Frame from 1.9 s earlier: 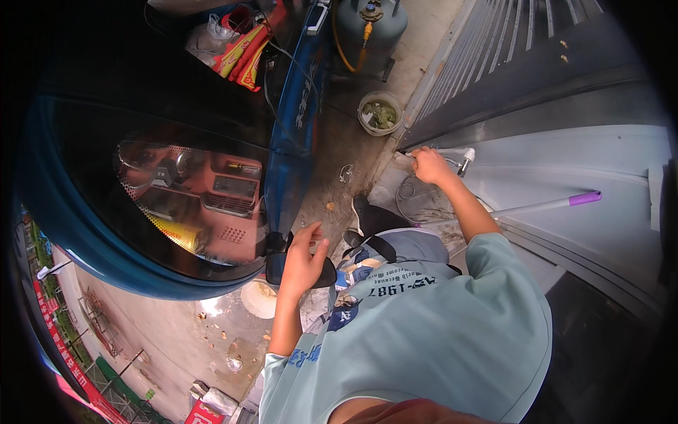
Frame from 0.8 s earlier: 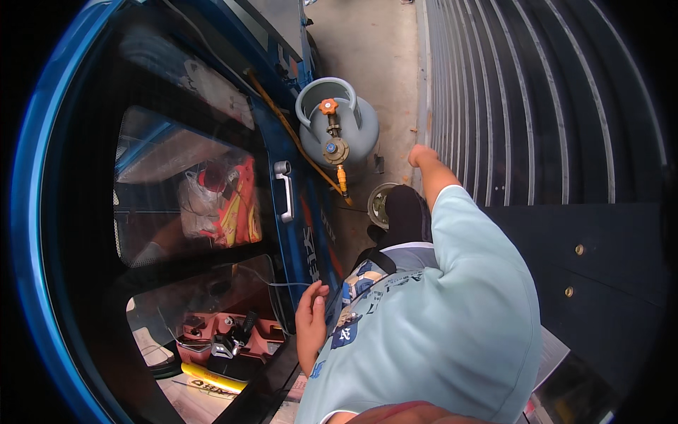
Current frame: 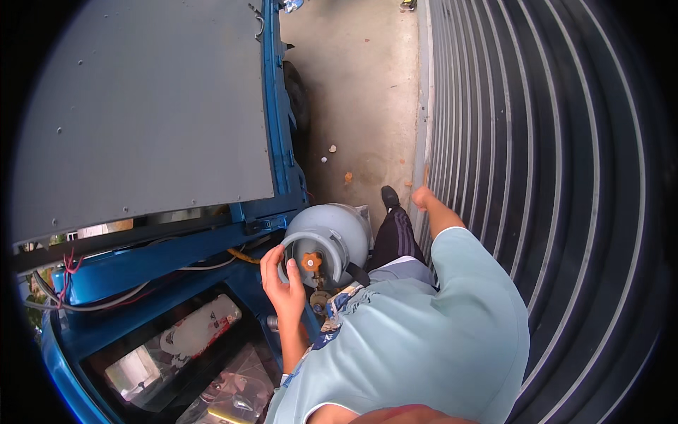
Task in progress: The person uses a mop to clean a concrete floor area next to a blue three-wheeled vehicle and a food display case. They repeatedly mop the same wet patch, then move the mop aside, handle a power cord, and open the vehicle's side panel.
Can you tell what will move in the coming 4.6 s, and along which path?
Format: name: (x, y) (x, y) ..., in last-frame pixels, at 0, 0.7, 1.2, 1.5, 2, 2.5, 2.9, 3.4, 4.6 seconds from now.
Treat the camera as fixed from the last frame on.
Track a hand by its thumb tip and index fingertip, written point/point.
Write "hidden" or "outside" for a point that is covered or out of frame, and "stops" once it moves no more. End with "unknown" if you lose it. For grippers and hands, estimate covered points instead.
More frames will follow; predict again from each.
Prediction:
gray metal side panel with handle: (148, 111) (148, 111) (148, 111) (148, 111) (148, 111) (148, 111) (148, 33) outside outside
left hand: (291, 263)/(282, 250) (253, 181)/(233, 167) (237, 157)/(219, 141) (251, 145)/(229, 132) (256, 124)/(260, 125) (240, 90)/(240, 88) (232, 76)/(227, 79) (248, 63)/(245, 69) (257, 58)/(241, 68)
right hand: (415, 198)/(415, 202) (410, 179)/(412, 184) unknown

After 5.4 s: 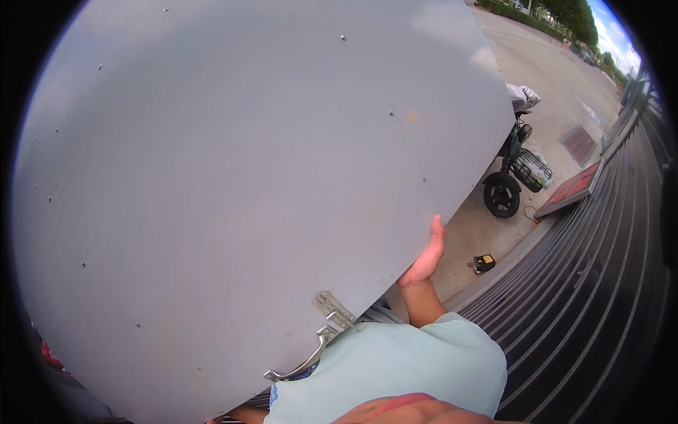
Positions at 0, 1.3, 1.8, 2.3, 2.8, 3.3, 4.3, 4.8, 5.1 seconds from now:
gray metal side panel with handle: (244, 180) (321, 160) (270, 221) (239, 228) (258, 145) (262, 67) stops
left hand: (197, 404)/(184, 378) (189, 347)/(185, 324) (195, 416)/(184, 398) (185, 364)/(182, 346) (220, 310)/(223, 303) (265, 360)/(265, 345) (279, 326)/(270, 325) (277, 331)/(269, 331) (277, 331)/(270, 331)
right hand: (442, 218)/(412, 197) (509, 232)/(470, 201) (462, 220)/(429, 198) (372, 191)/(353, 190) (313, 147)/(302, 159) (279, 244)/(284, 250) (221, 281)/(223, 281) (203, 269)/(205, 270) (190, 268)/(191, 270)

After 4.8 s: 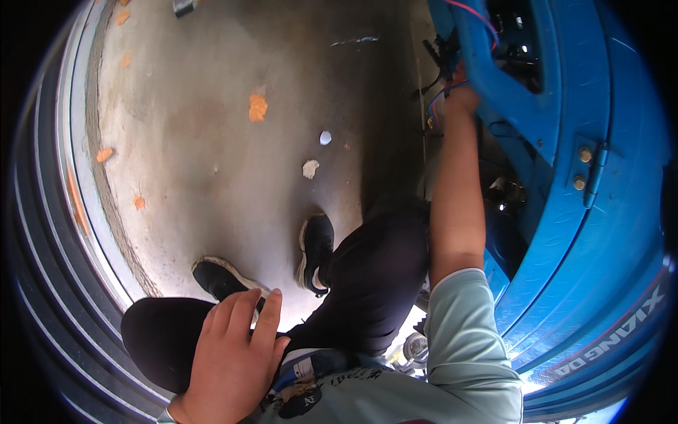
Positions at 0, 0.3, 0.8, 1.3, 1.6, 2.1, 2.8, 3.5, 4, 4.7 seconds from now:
left hand: (281, 345)/(277, 299) (277, 339)/(270, 292) (274, 345)/(262, 300) (260, 332)/(244, 300) (250, 294)/(239, 271) outside/(475, 417) outside outside/(426, 423) (443, 385)/(441, 383) (478, 335)/(477, 336)
right hand: (473, 66)/(462, 63) (497, 48)/(486, 39) (492, 35)/(480, 24) (452, 47)/(443, 36) (427, 146)/(415, 152) outside outside outside (423, 409)/(420, 404) (427, 384)/(425, 386)

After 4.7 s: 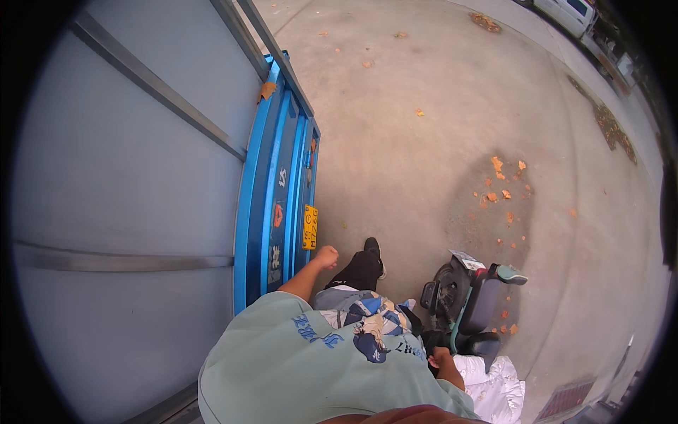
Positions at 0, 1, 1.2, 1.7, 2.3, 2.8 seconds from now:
left hand: (337, 253)/(338, 255) (314, 82)/(316, 87) (303, 82)/(304, 86) (253, 92)/(255, 94) (207, 97)/(208, 98) (184, 119)/(187, 119)
right hand: (430, 346)/(428, 352) (375, 69)/(375, 71) (356, 59)/(358, 62) (325, 56)/(325, 58) (227, 56)/(227, 58) (186, 75)/(187, 77)

